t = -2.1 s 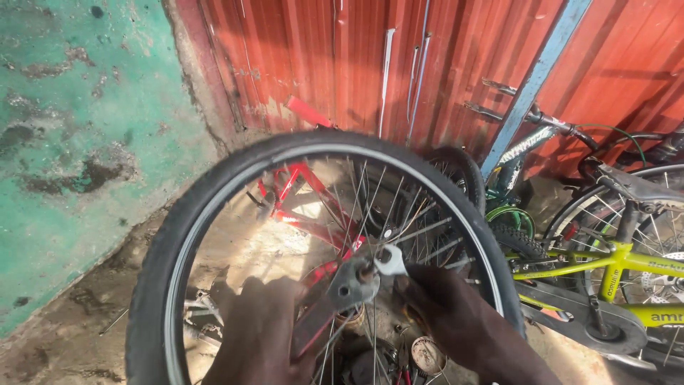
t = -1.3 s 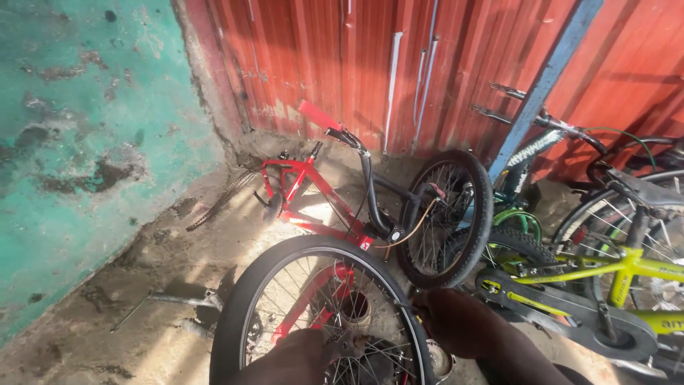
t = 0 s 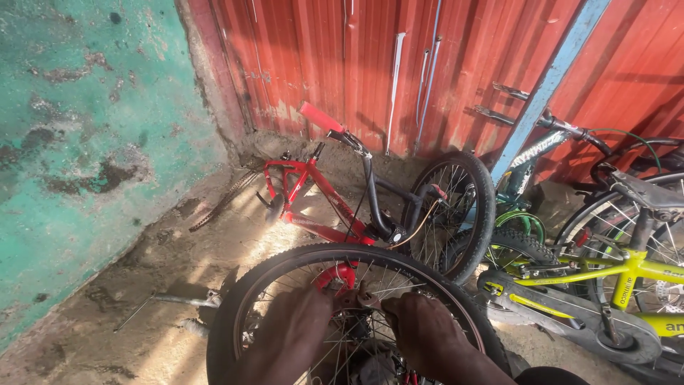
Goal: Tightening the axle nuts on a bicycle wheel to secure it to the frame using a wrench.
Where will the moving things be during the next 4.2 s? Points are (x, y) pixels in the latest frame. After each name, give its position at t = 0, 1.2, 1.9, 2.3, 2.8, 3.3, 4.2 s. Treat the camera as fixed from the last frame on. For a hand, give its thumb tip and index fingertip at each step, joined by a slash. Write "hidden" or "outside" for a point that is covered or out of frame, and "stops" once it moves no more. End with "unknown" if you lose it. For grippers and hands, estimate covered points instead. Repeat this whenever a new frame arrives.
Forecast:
black bicycle wheel: (358, 340) (354, 336) (353, 337) (358, 344) (360, 365) (350, 354) (354, 352)
silver open-end wrench: (381, 306) (387, 298) (385, 303) (388, 306) (388, 316) (385, 302) (365, 289)
metal pliers with red handles: (342, 301) (336, 303) (335, 302) (337, 309) (337, 325) (327, 323) (334, 319)
left hand: (316, 313)/(313, 315) (307, 318)/(320, 313) (312, 328)/(322, 316) (313, 329)/(310, 323) (324, 344)/(313, 328) (324, 338)/(300, 345) (330, 331)/(302, 343)
right hand: (395, 315)/(393, 329) (403, 295)/(387, 289) (395, 316)/(397, 309) (394, 310)/(403, 314) (395, 327)/(413, 319) (389, 312)/(394, 300) (369, 301)/(371, 290)

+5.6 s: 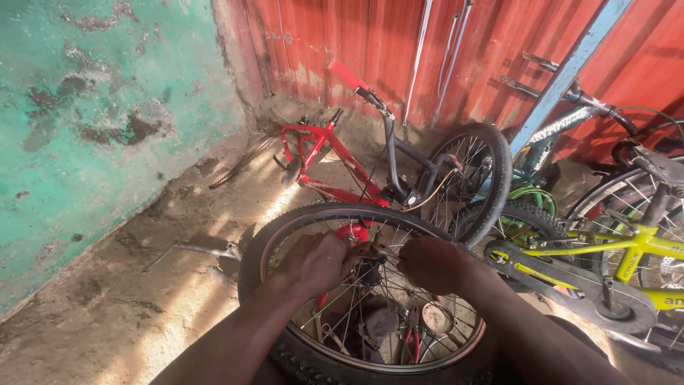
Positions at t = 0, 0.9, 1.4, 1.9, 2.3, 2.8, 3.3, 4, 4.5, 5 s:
silver open-end wrench: (395, 258) (387, 213) (401, 220) (393, 227) (391, 227) (368, 235) (367, 228) (366, 210) (374, 206) (371, 200)
right hand: (402, 266)/(416, 276) (373, 228)/(383, 232) (386, 243)/(405, 229) (377, 245)/(390, 234) (367, 244)/(392, 239) (362, 252)/(364, 242) (372, 235)/(365, 236) (371, 217)/(359, 228) (367, 215)/(362, 224) (367, 213)/(361, 225)

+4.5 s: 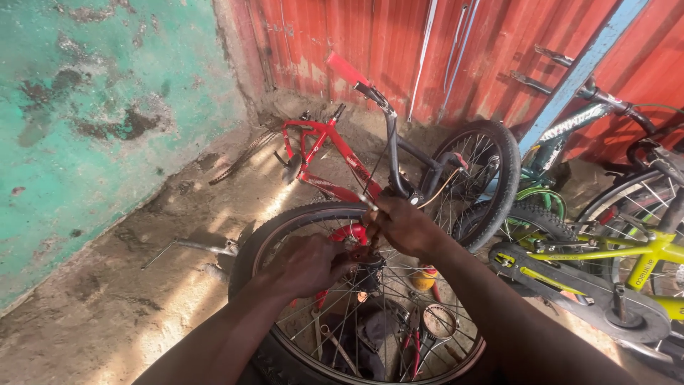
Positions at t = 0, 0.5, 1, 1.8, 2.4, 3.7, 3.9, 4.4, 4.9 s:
silver open-end wrench: (372, 207) (368, 201) (351, 202) (353, 193) (348, 195) (355, 220) (362, 192) (354, 187) (362, 225)
right hand: (364, 216)/(359, 226) (363, 215)/(358, 227) (353, 213)/(352, 229) (357, 202)/(351, 221) (354, 207)/(348, 224) (353, 218)/(358, 234) (367, 202)/(363, 221) (347, 209)/(344, 226) (364, 227)/(371, 224)

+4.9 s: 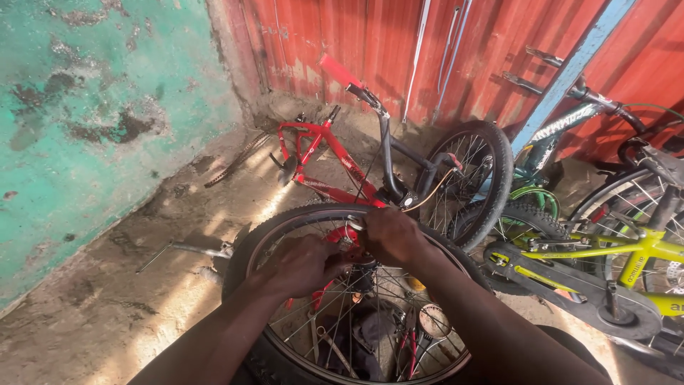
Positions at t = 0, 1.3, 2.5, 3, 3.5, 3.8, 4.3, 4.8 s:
silver open-end wrench: (359, 227) (370, 207) (359, 236) (359, 236) (364, 230) (369, 222) (372, 222) (381, 206)
left hand: (343, 268)/(335, 263) (343, 270)/(338, 262) (343, 268)/(334, 267) (342, 269)/(334, 267) (344, 268)/(336, 264) (345, 269)/(336, 265) (340, 270)/(335, 269) (353, 281)/(361, 249)
right hand: (361, 229)/(368, 226) (352, 215)/(354, 228) (365, 247)/(361, 242) (366, 243)/(361, 237) (366, 242)/(369, 235) (366, 239)/(372, 227) (379, 231)/(371, 224) (388, 215)/(383, 205)

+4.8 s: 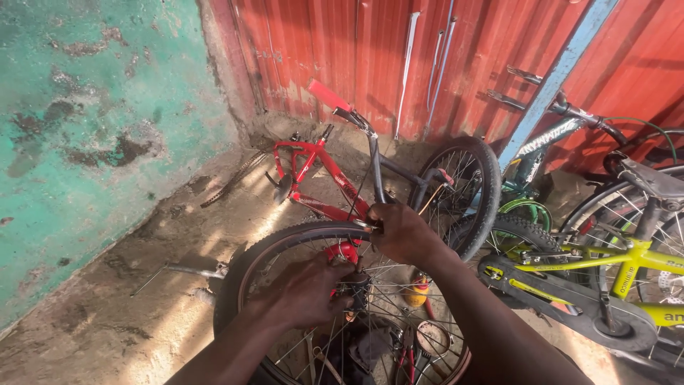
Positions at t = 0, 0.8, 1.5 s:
silver open-end wrench: (371, 225) (367, 226) (451, 182)
metal pliers with red handles: (340, 289) (341, 278) (343, 270)
left hand: (345, 301)/(352, 268) (348, 292)/(343, 289) (328, 281)/(317, 283)
right hand: (378, 234)/(373, 224) (374, 236)/(372, 228) (447, 196)/(449, 203)

